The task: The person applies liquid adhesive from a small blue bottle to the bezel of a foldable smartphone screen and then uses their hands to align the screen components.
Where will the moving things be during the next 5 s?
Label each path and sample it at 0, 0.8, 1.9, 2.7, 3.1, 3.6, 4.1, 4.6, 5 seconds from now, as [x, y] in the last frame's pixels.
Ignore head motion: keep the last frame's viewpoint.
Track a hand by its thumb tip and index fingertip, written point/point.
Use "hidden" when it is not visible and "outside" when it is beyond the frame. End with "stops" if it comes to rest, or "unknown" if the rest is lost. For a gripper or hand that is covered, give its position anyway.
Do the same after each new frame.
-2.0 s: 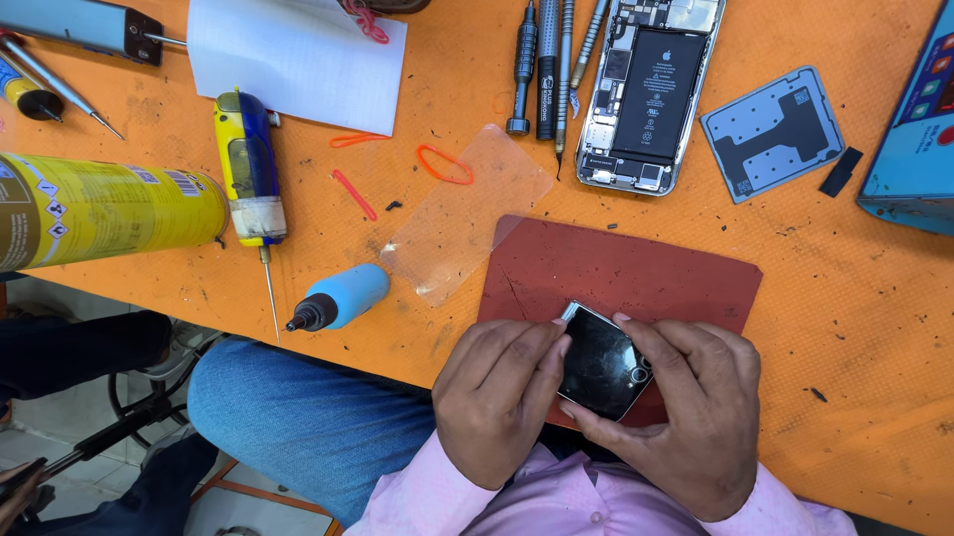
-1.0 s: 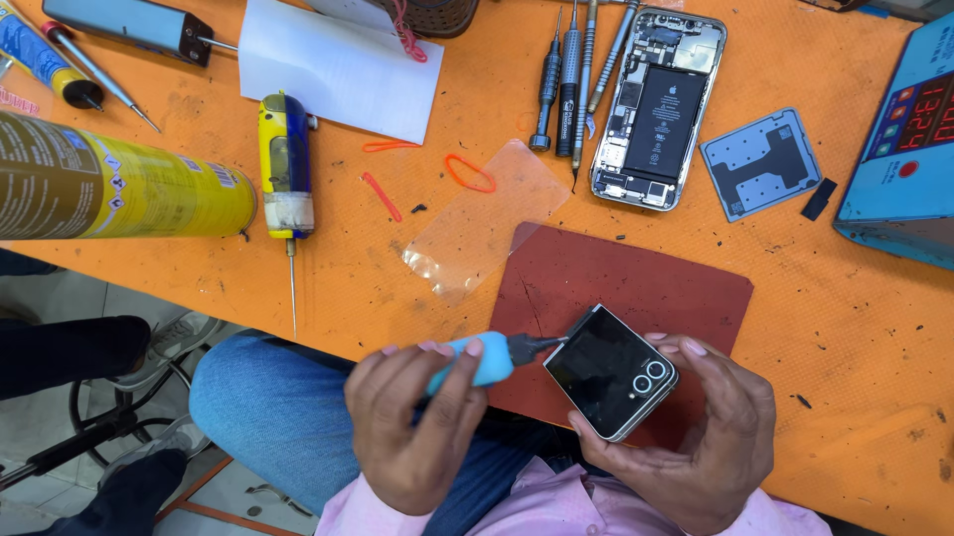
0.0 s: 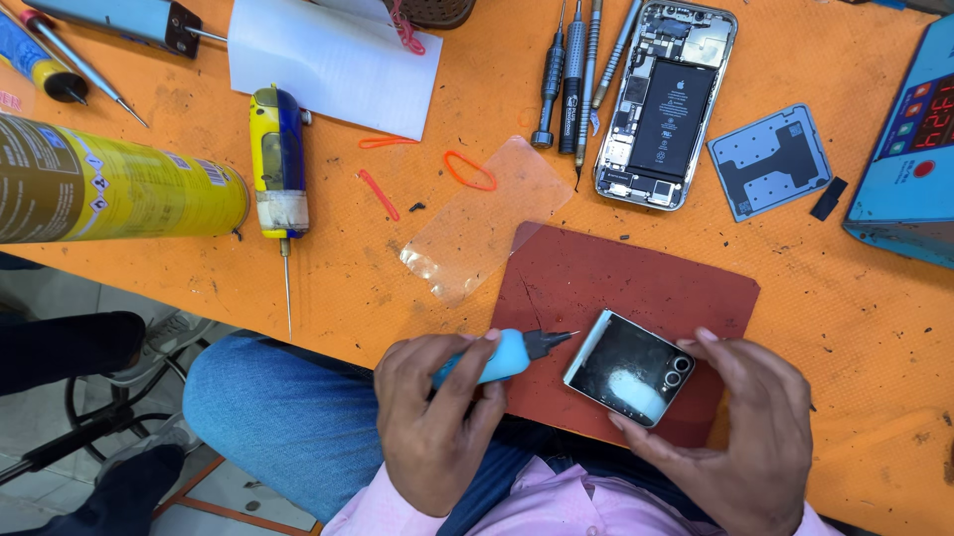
small blue squeeze bottle with black nozzle: [499, 356] [525, 337] [428, 357] [363, 281] stops
left hand: [491, 378]/[490, 337] [516, 377]/[532, 331] [437, 375]/[396, 327] [570, 391]/[551, 365] [588, 357]/[585, 336] [586, 356]/[583, 339] [582, 350]/[579, 336] [589, 339]/[582, 323] [587, 338]/[579, 327]
right hand: [623, 413]/[704, 331] [623, 420]/[667, 335] [624, 420]/[667, 337] [612, 410]/[658, 334] [609, 414]/[657, 337] stops

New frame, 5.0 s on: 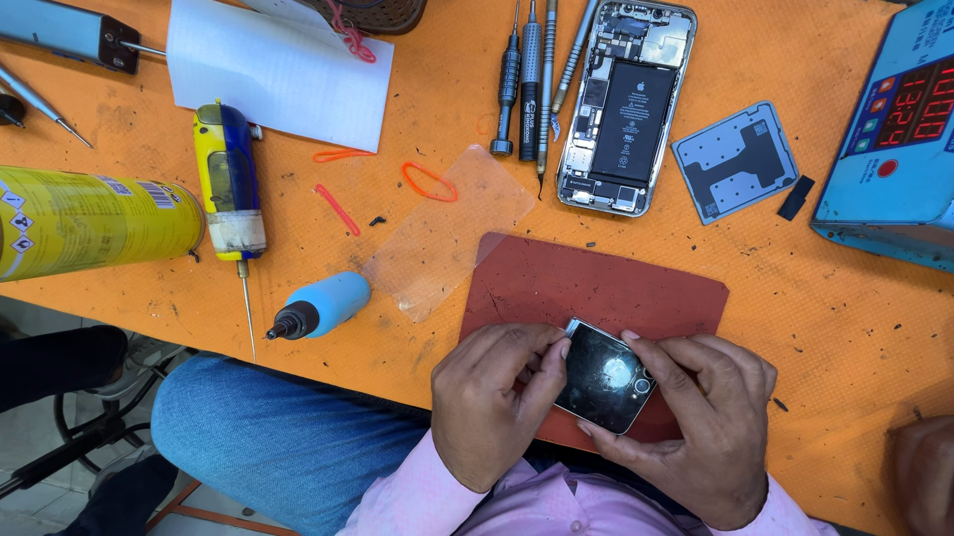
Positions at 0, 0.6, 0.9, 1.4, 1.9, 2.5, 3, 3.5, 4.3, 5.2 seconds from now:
thin metal razor blade: hidden hidden [594, 354] [560, 344] hidden hidden hidden hidden hidden hidden
left hand: [561, 348]/[552, 338] [570, 355]/[557, 341] [582, 370]/[571, 348] [555, 363]/[551, 333] [547, 379]/[543, 362] [570, 362]/[572, 340] [576, 355]/[576, 332] [569, 339]/[568, 323] [572, 346]/[571, 325] [557, 370]/[560, 348]

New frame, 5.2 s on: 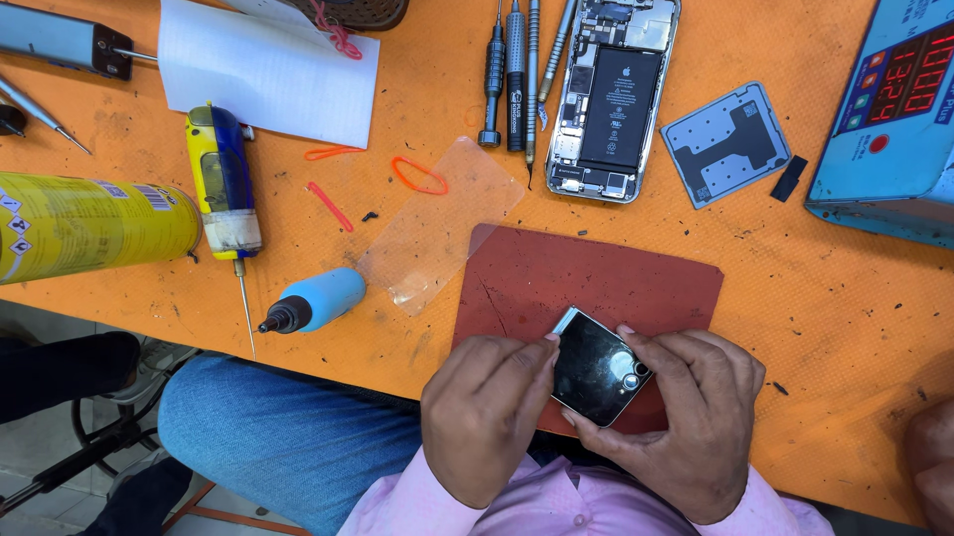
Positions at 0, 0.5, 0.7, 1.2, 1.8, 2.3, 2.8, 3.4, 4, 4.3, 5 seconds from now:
thin metal razor blade: hidden [550, 336] [550, 336] [556, 329] [564, 320] [562, 320] hidden hidden [545, 350] [545, 352] [549, 363]
left hand: [547, 363]/[549, 341] [539, 349]/[539, 332] [540, 350]/[537, 333] [553, 360]/[553, 336] [552, 338]/[552, 318] [551, 337]/[550, 316] [559, 363]/[556, 335] [536, 377]/[533, 361] [530, 366]/[530, 349] [530, 365]/[527, 348] [540, 388]/[529, 365]

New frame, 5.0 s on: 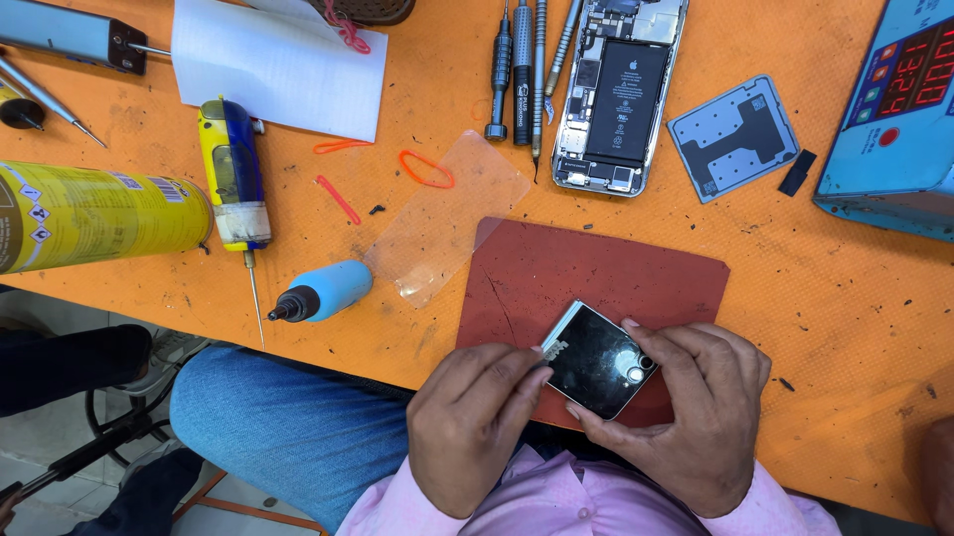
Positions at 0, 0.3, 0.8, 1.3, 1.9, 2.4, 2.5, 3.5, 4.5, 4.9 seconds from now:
foldable smartphone with black cover screen: [598, 360] [603, 365] [606, 334] [603, 329] [603, 329] [612, 336] stops
thin metal razor blade: [553, 351] [550, 353] [556, 363] [562, 374] [570, 336] hidden hidden hidden [562, 322] [576, 331]
left hand: [544, 376]/[533, 353] [535, 375]/[534, 339] [558, 393]/[545, 361] [560, 407]/[558, 385] [564, 362]/[554, 340] [565, 327]/[564, 308] [568, 328]/[563, 309] [543, 350]/[544, 328] [543, 343]/[541, 324] [571, 377]/[569, 343]
right hand: [578, 407]/[635, 327] [588, 409]/[643, 333] [625, 377]/[614, 349] [591, 395]/[604, 385] [588, 386]/[609, 390] [585, 385]/[648, 305] [586, 383]/[650, 304] [588, 385]/[649, 306] stops

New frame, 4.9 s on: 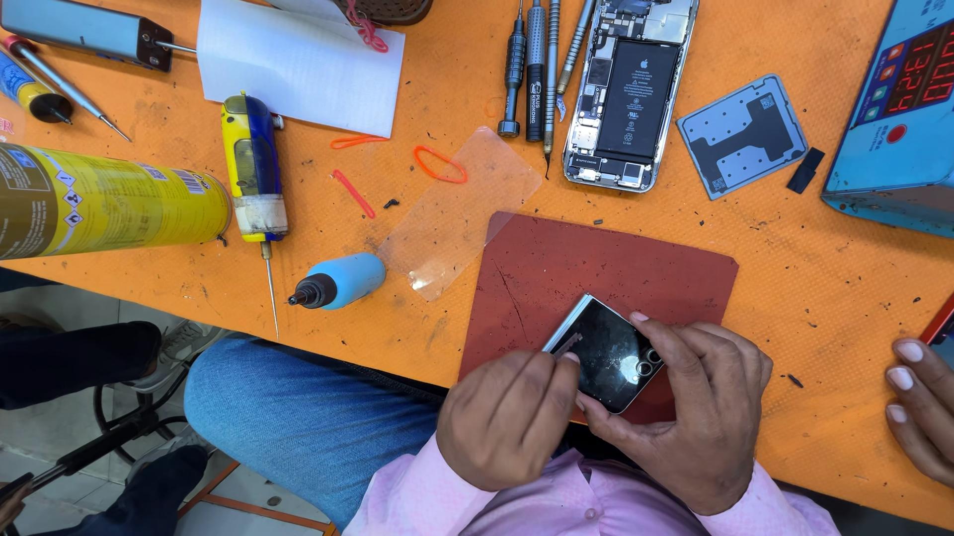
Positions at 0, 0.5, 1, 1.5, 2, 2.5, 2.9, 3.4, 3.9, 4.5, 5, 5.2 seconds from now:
foldable smartphone with black cover screen: [607, 354] [595, 361] [588, 358] [592, 360] [593, 361] [594, 359] stops
thin metal razor blade: [568, 344] [517, 336] [525, 344] hidden hidden hidden hidden hidden hidden hidden [576, 300] [577, 301]
left hand: [563, 388]/[560, 356] [503, 358]/[490, 329] [512, 365]/[502, 347] [538, 372]/[529, 362] [539, 371]/[530, 359] [548, 375]/[536, 349] [559, 375]/[543, 351] [554, 376]/[547, 353] [555, 365]/[554, 344] [576, 340]/[565, 321] [568, 338]/[572, 309] [571, 335]/[575, 307]
right hand: [587, 397]/[639, 322] [638, 404]/[569, 312] [555, 395]/[605, 307] [565, 403]/[619, 315] [564, 404]/[620, 316] [566, 404]/[621, 315] [567, 407]/[622, 315] [568, 404]/[619, 315] stops

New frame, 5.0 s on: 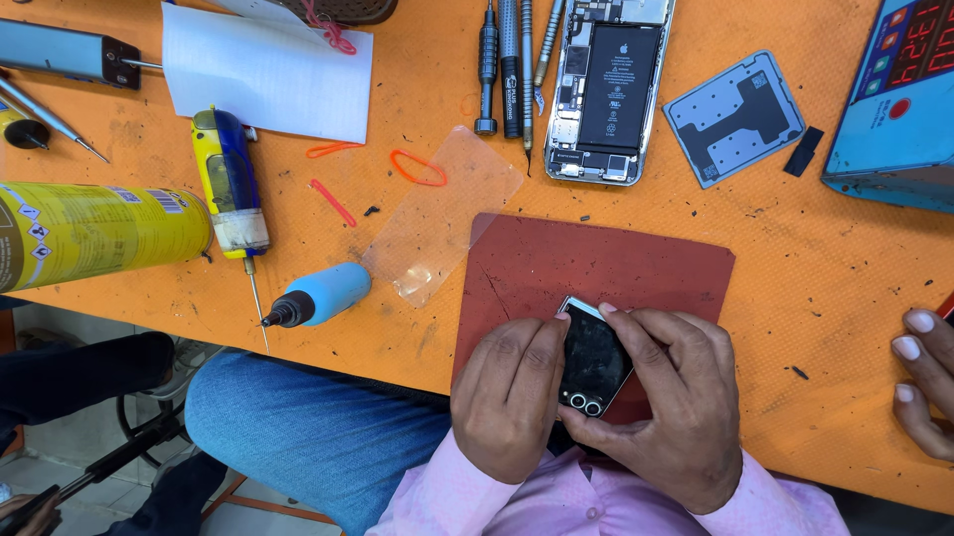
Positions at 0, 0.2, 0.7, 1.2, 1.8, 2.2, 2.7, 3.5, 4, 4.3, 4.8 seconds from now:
small blue squeeze bottle with black nozzle: [324, 295] [324, 295] [324, 295] [324, 295] [324, 295] [324, 295] [324, 295] [449, 331] [457, 316] [455, 322] [447, 350]
left hand: [556, 345]/[558, 317] [559, 343]/[561, 314] [552, 366]/[547, 333] [543, 388]/[531, 359] [539, 379]/[530, 361] [558, 350]/[556, 328] [379, 318]/[253, 304] [437, 366]/[440, 316] [461, 350]/[469, 305] [461, 355]/[469, 312] [454, 375]/[463, 340]
right hand: [568, 405]/[610, 313] [566, 405]/[609, 314] [564, 405]/[609, 314] [563, 402]/[610, 314] [565, 402]/[612, 312] [567, 403]/[612, 311] [582, 404]/[635, 316] [580, 402]/[635, 308] [582, 399]/[638, 311] stops

